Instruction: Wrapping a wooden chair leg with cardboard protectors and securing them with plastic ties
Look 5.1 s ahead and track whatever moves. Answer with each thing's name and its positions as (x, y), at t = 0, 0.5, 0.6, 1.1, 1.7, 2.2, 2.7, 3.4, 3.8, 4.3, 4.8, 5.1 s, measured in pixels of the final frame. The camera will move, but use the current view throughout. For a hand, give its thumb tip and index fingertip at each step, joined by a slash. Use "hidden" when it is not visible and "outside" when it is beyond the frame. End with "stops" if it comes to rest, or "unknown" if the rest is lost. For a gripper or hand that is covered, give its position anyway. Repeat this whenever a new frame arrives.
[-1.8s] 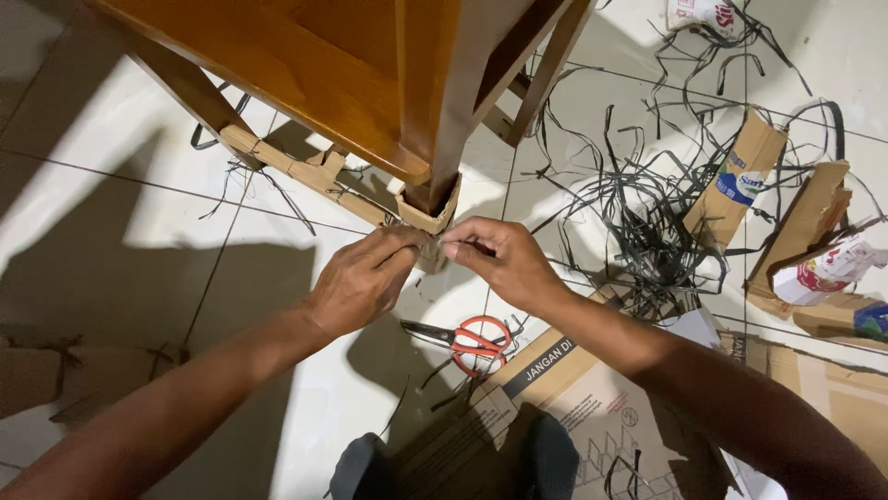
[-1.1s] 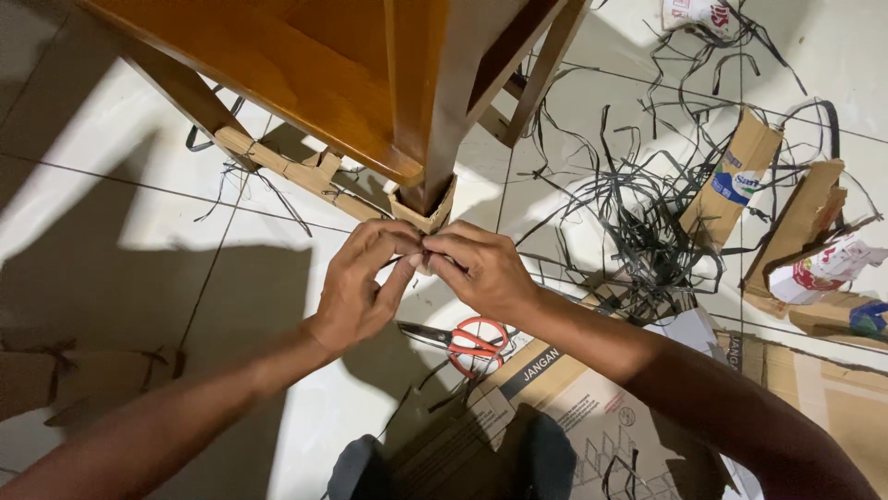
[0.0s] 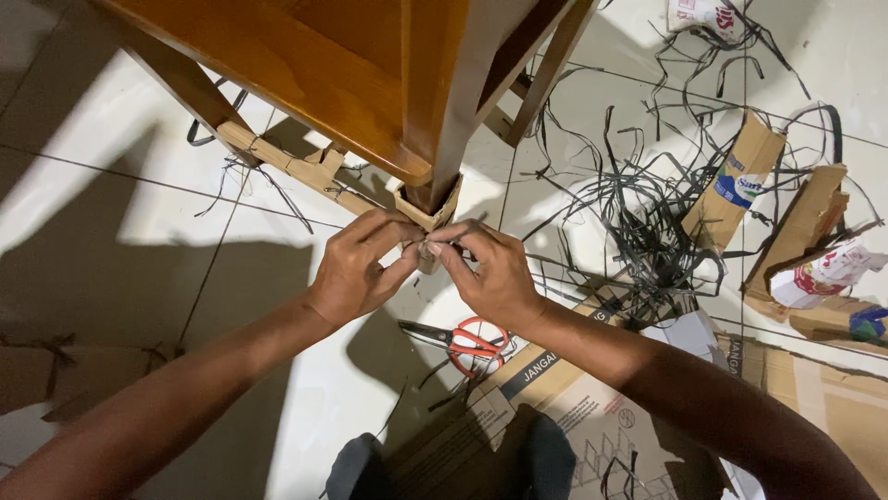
left hand: (420, 240)/(423, 240) (417, 245)/(420, 250) (417, 245)/(420, 250) (417, 244)/(417, 247) (415, 240)/(414, 244) (414, 247)/(419, 241) (413, 247)/(413, 245) (390, 237)/(394, 234) (400, 238)/(406, 232) (417, 256)/(419, 245) (408, 241)/(408, 235) (409, 237)/(406, 233)
right hand: (435, 243)/(426, 234) (433, 242)/(436, 240) (432, 241)/(440, 234) (424, 246)/(430, 251) (430, 251)/(429, 247) (436, 255)/(424, 247) (436, 259)/(431, 252) (457, 238)/(459, 234) (455, 240)/(459, 241) (449, 237)/(451, 236) (462, 242)/(470, 251) (447, 227)/(444, 254)

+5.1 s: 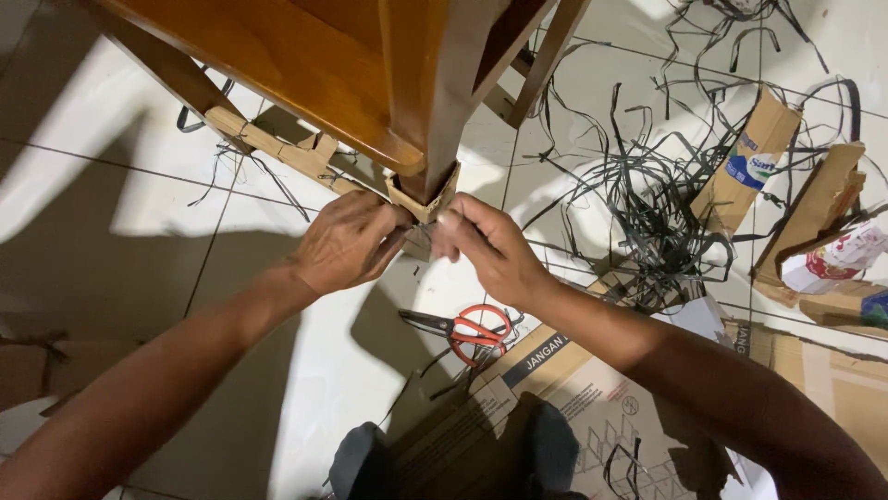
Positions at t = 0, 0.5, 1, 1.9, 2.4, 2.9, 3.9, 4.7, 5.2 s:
left hand: (406, 228)/(402, 224) (410, 231)/(394, 236) (410, 232)/(389, 237) (410, 229)/(394, 237) (404, 235)/(390, 243) (397, 258)/(405, 247) (425, 250)/(414, 210) (441, 239)/(412, 197) (424, 269)/(395, 256)
right hand: (445, 219)/(442, 247) (436, 202)/(450, 235) (438, 205)/(452, 235) (433, 204)/(450, 233) (439, 220)/(456, 237) (457, 246)/(465, 206) (416, 235)/(435, 223) (458, 253)/(469, 235) (533, 313)/(517, 298)

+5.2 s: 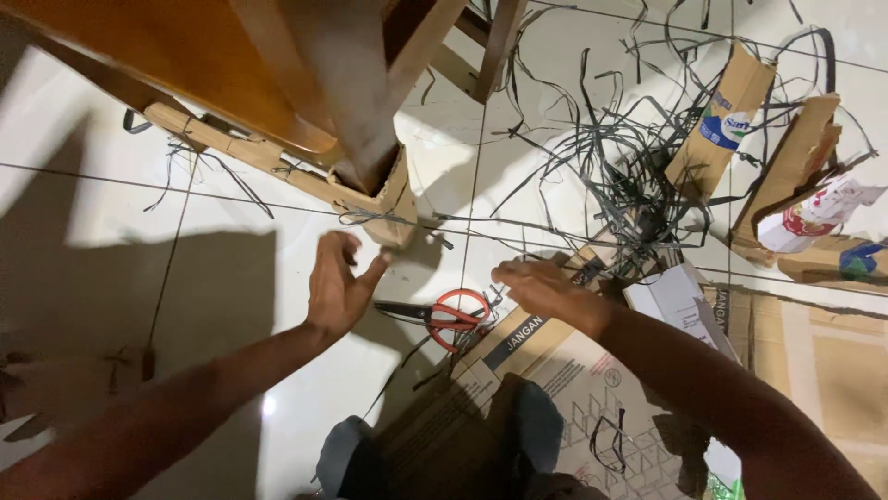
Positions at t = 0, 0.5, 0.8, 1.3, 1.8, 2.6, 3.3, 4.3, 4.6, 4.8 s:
thin black plastic tie: hidden (453, 264) (434, 259) (419, 255) (412, 296) (357, 283) (405, 271) (408, 283) (404, 276) (399, 268)
left hand: (390, 259)/(360, 248) (434, 283)/(446, 260) (399, 266)/(410, 283) (356, 266)/(368, 280) (391, 298)/(395, 310) (332, 267)/(339, 268) (368, 267)/(373, 274) (379, 280)/(380, 285) (390, 275)/(388, 281) (373, 260)/(370, 269)
right hand: (513, 293)/(496, 279) (475, 269)/(474, 270) (478, 252)/(480, 254) (515, 252)/(520, 257) (458, 291)/(442, 271) (464, 304)/(465, 297) (435, 275)/(435, 276) (428, 296)/(419, 269) (417, 276)/(412, 270) (423, 270)/(422, 268)

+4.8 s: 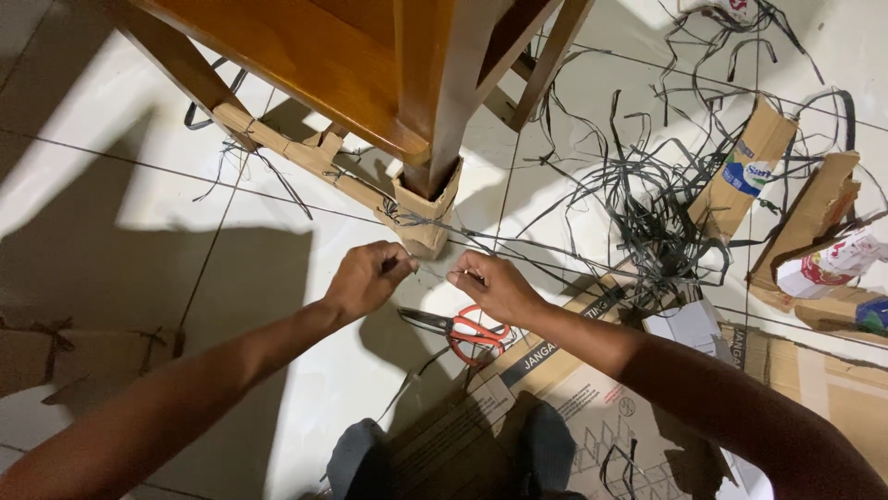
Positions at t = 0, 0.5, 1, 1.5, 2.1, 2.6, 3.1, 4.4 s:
thin black plastic tie: (433, 274) (437, 265) (492, 218) (495, 259) stops
left hand: (410, 263)/(406, 271) (407, 250)/(405, 254) (439, 241)/(415, 206) (446, 239)/(397, 165) (426, 239)/(410, 188) (390, 222)/(402, 211) (392, 211)/(391, 197) (390, 229)/(391, 226)
right hand: (456, 277)/(454, 276) (469, 277)/(472, 283) (501, 197)/(490, 195) (455, 212)/(441, 211) (427, 241)/(431, 207) (427, 241)/(429, 212) stops

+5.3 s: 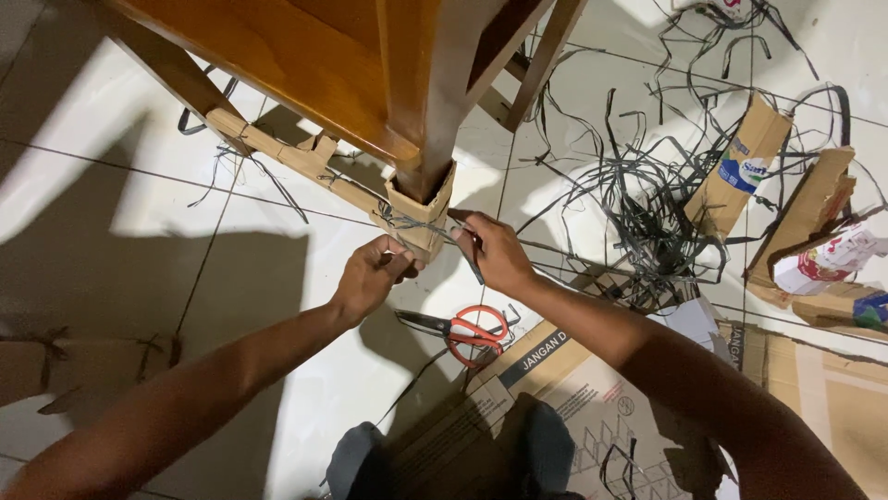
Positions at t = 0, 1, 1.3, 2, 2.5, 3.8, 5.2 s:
thin black plastic tie: (433, 254) (417, 272) (412, 274) (414, 272) (437, 256) (450, 246) (433, 270)
left hand: (414, 253)/(415, 259) (426, 254)/(425, 261) (420, 264)/(418, 272) (440, 303)/(437, 305) (425, 272)/(425, 270) (396, 221)/(402, 196) (439, 263)/(437, 269)
right hand: (457, 232)/(463, 236) (426, 301)/(419, 297) (419, 314)/(420, 312) (414, 265)/(407, 258) (468, 227)/(468, 209) (451, 212)/(443, 206) (435, 287)/(430, 294)

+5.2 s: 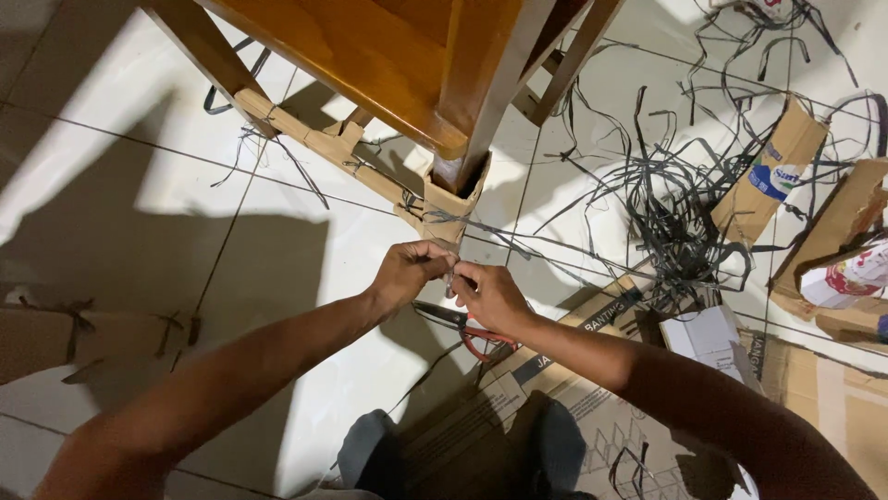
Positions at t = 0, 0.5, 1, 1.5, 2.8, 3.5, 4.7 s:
thin black plastic tie: (454, 264) (448, 265) (437, 260) (441, 248) (460, 253) (454, 250) (453, 248)
left hand: (460, 257)/(458, 263) (451, 261)/(454, 267) (446, 272)/(445, 270) (430, 254)/(439, 260) (441, 267)/(448, 271) (441, 259)/(449, 250) (439, 251)/(446, 248)
right hand: (455, 281)/(449, 288) (448, 254)/(437, 242) (439, 250)/(428, 241) (454, 257)/(448, 253) (465, 269)/(469, 270) (462, 249)/(462, 249) (461, 256)/(454, 251)

